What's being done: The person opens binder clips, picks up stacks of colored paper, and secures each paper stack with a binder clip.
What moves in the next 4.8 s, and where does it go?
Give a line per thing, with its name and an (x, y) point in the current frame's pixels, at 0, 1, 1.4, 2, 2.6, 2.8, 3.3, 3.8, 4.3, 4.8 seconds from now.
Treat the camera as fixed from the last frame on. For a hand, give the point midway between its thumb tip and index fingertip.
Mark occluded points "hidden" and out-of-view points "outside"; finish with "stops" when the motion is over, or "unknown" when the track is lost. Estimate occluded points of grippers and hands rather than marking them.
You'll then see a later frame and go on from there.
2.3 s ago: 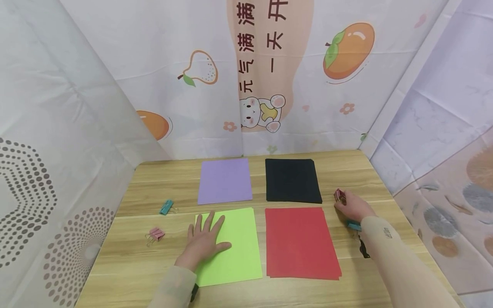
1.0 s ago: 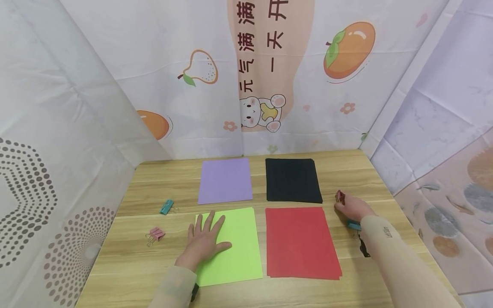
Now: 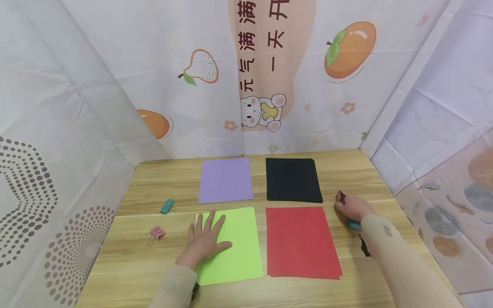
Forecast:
pink binder clip: (340, 197) (341, 191) (341, 190) (341, 187) (340, 185) (339, 185) (336, 186) (333, 188) (332, 190) (330, 191)
right hand: (342, 210) (343, 206) (343, 203) (343, 199) (344, 198) (344, 197) (341, 197) (338, 198) (336, 200) (335, 202)

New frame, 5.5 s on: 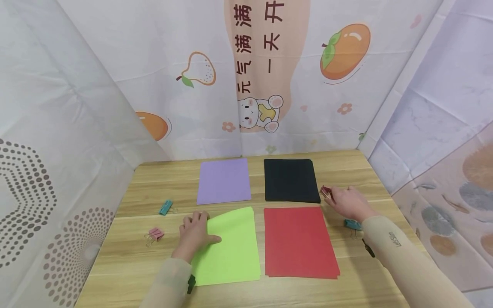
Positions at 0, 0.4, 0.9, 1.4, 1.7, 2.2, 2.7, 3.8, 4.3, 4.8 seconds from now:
pink binder clip: (326, 192) (324, 193) (323, 195) (324, 196) (324, 195) (323, 196) (321, 197) (307, 202) (296, 204) (289, 206)
neon green paper stack: (226, 246) (225, 247) (227, 246) (227, 246) (226, 246) (225, 247) (225, 247) (230, 245) (229, 240) (230, 236)
left hand: (212, 230) (211, 231) (209, 229) (198, 220) (192, 219) (190, 223) (191, 226) (197, 219) (195, 215) (194, 211)
right hand: (330, 202) (329, 203) (329, 204) (329, 205) (329, 206) (328, 206) (327, 207) (313, 211) (304, 214) (298, 217)

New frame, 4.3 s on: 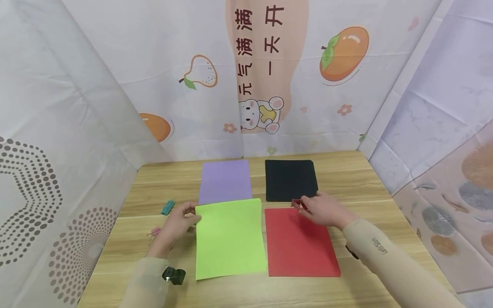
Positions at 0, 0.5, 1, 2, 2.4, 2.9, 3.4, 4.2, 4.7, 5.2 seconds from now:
pink binder clip: (297, 204) (289, 206) (283, 207) (273, 208) (272, 208) (268, 211) (266, 213) stops
right hand: (304, 214) (298, 216) (292, 218) (282, 219) (281, 219) (277, 220) (273, 222) stops

